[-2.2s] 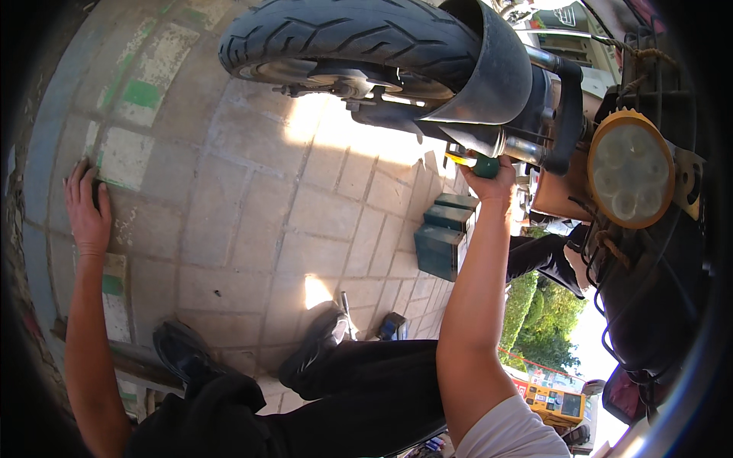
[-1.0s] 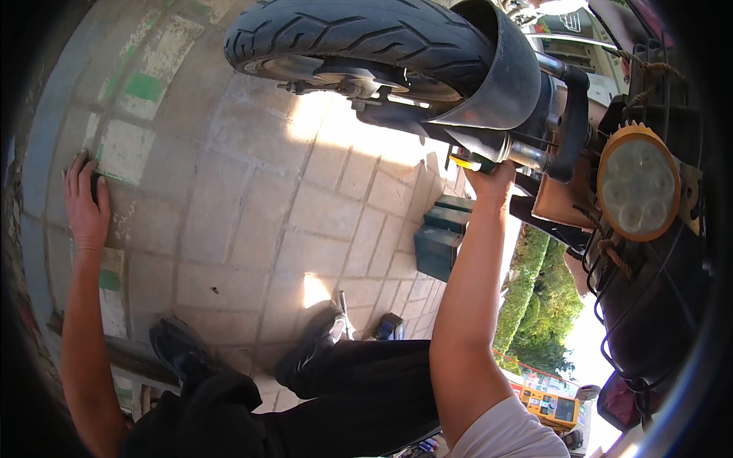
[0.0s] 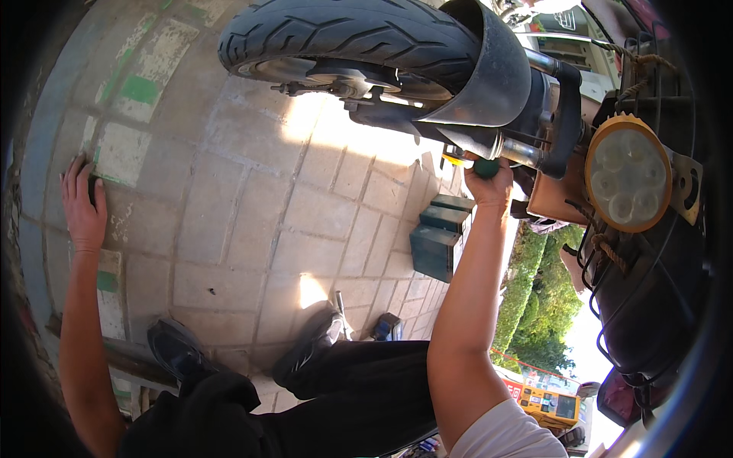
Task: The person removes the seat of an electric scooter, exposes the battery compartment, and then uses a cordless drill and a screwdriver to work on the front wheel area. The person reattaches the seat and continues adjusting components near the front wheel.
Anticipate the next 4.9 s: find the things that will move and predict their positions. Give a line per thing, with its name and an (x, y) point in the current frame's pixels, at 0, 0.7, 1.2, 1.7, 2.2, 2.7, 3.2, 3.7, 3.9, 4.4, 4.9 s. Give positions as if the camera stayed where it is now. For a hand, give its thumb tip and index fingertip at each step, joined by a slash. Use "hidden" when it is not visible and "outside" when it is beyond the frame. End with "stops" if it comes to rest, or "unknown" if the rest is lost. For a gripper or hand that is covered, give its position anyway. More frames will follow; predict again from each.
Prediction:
green-handled screwdriver: (486, 167) (481, 166) (485, 169) (485, 167) (487, 166) (490, 166) (490, 169) (495, 165) (483, 167) (319, 243) (324, 298)
right hand: (501, 148)/(493, 139) (493, 163)/(483, 147) (491, 161)/(489, 144) (494, 158)/(491, 142) (493, 161)/(489, 140) (507, 165)/(502, 143) (495, 155)/(499, 154) (507, 151)/(502, 147) (501, 156)/(493, 150) (309, 235)/(311, 230) (457, 438)/(445, 412)

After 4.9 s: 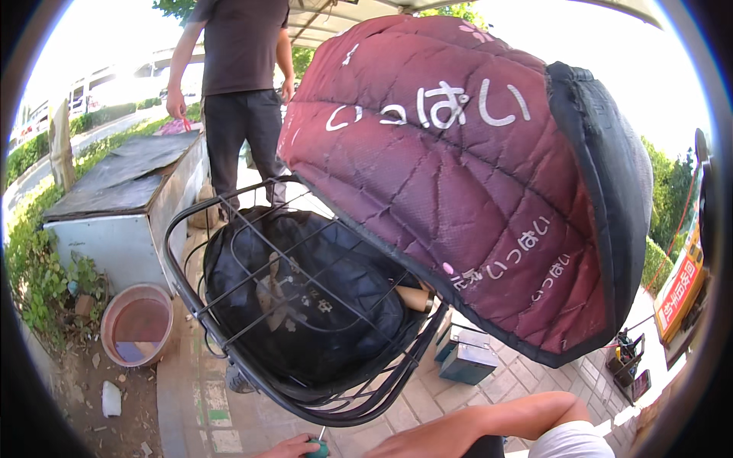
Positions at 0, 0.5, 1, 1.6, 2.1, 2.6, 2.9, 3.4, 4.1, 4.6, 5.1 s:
green-handled screwdriver: (317, 448) hidden hidden hidden hidden hidden hidden hidden hidden hidden (84, 281)
scooter handlebar with maroon quilted cover: (458, 172) (457, 154) (465, 185) (417, 244) (396, 251) (415, 236) (422, 233) (426, 222) (429, 228) (446, 214) (446, 214)
left hand: (313, 446)/(322, 443) outside unknown
right hand: outside (583, 106)/(583, 113) (645, 225)/(627, 201) (628, 311)/(605, 326) (558, 282)/(535, 307) (549, 254)/(531, 279) (551, 253)/(535, 277) (547, 253)/(534, 277) (568, 288)/(557, 309) (620, 361)/(616, 378) (152, 359)/(226, 377)

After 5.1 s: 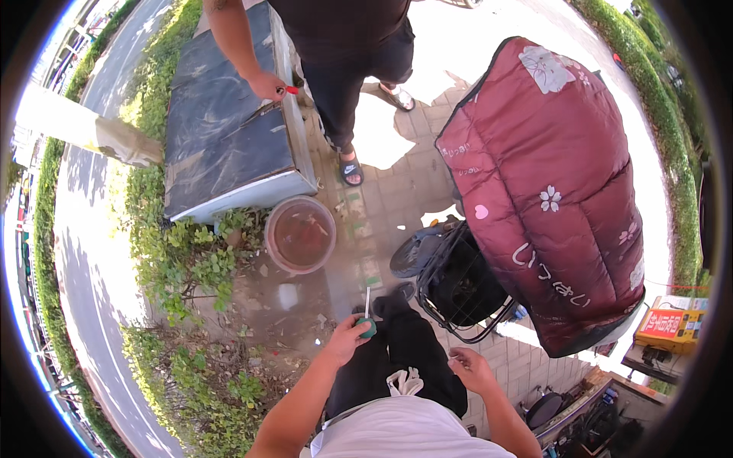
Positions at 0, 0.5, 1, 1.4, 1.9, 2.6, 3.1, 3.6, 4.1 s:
green-handled screwdriver: (365, 325) (387, 281) (379, 267) (377, 240) (385, 270) (426, 245) (426, 249) (421, 242) (428, 220)
small metal screw: hidden hidden hidden hidden hidden (432, 217) (429, 220) (432, 212) (450, 201)
left hand: (368, 323)/(369, 318) (377, 263)/(374, 264) (399, 195)/(398, 192) (416, 185)/(416, 179) (418, 184)/(418, 181) (429, 213)/(434, 215) (427, 218)/(432, 220) (427, 212)/(435, 217) (437, 211)/(438, 216)
right hand: (449, 363)/(453, 350) (376, 285)/(387, 280) (376, 265)/(375, 267) (374, 242)/(373, 243) (380, 269)/(385, 267) (417, 246)/(433, 241) (420, 250)/(431, 246) (417, 244)/(428, 238) (419, 238)/(429, 235)

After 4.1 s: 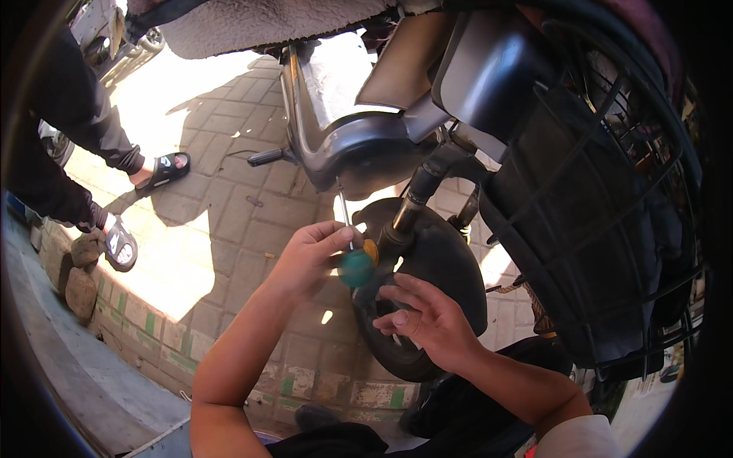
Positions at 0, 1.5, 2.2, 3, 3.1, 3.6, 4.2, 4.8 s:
green-handled screwdriver: (355, 266) (364, 218) (374, 209) (377, 207) (377, 206) (374, 205) (380, 207) (366, 214)
small metal screw: (339, 183) (361, 162) (363, 156) (362, 157) (360, 157) (363, 156) hidden hidden
left hand: (346, 229)/(356, 235) (366, 189)/(372, 196) (372, 185)/(375, 189) (373, 182)/(380, 189) (372, 181)/(377, 190) (377, 175)/(377, 182) (383, 172)/(381, 179) (362, 198)/(382, 184)
right hand: (398, 311)/(394, 280) (428, 330)/(412, 313) (439, 341)/(423, 316) (442, 335)/(427, 312) (442, 334)/(427, 311) (439, 336)/(424, 314) (415, 336)/(413, 302) (382, 220)/(385, 215)

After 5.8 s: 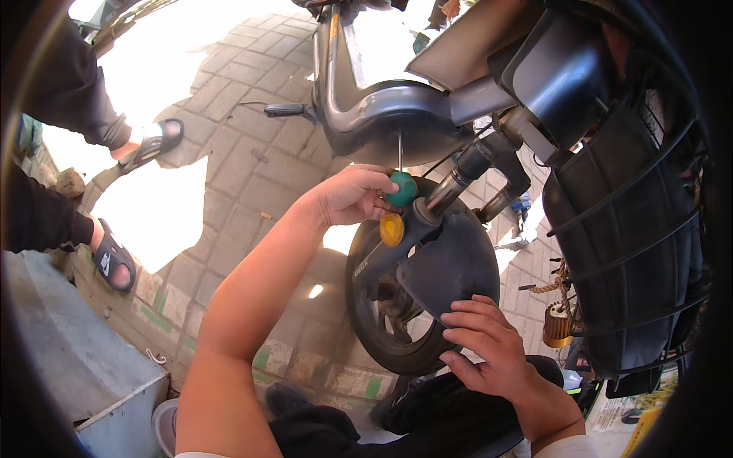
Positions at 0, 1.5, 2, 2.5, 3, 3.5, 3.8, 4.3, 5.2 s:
left hand: (401, 180)/(407, 181) (410, 183)/(408, 183) (412, 185)/(407, 184) (411, 187)/(400, 183) (418, 180)/(416, 181) (414, 185)/(409, 186) (412, 181)/(409, 182) (408, 180)/(408, 178) (414, 177)/(414, 166)
right hand: (442, 357)/(446, 334) (536, 393)/(489, 393) (525, 396)/(480, 395) (519, 407)/(482, 396) (518, 407)/(478, 398) (518, 411)/(478, 402) (513, 415)/(475, 402) (505, 418)/(469, 403) (499, 412)/(467, 423)

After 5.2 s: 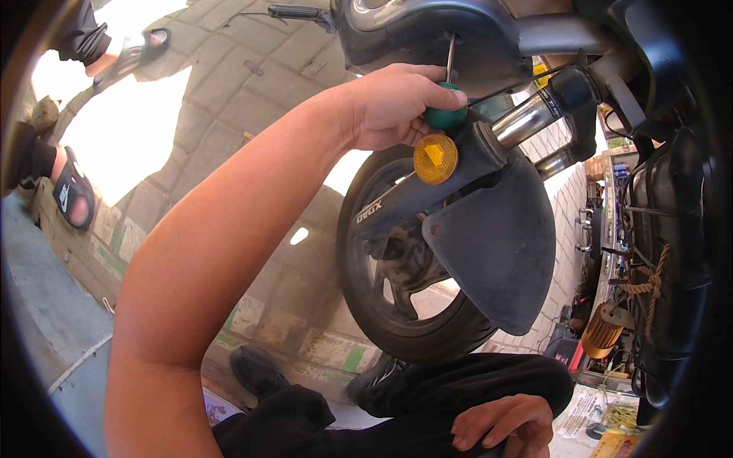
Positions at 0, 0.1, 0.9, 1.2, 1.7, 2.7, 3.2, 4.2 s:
green-handled screwdriver: (446, 103) (441, 105) (443, 107) (447, 104) (452, 102) (453, 97) (455, 90) (456, 97)
left hand: (462, 100)/(454, 93) (460, 100)/(452, 93) (465, 103)/(450, 92) (457, 83)/(469, 92) (484, 81)/(465, 96) (492, 77)/(476, 97) (487, 73)/(468, 95) (490, 87)/(474, 99)
right hand: (529, 431)/(481, 437) (544, 437)/(489, 445) (539, 450)/(487, 439) (537, 453)/(489, 440) (550, 444)/(487, 438) (547, 457)/(481, 440) outside/(473, 442) outside/(464, 441)

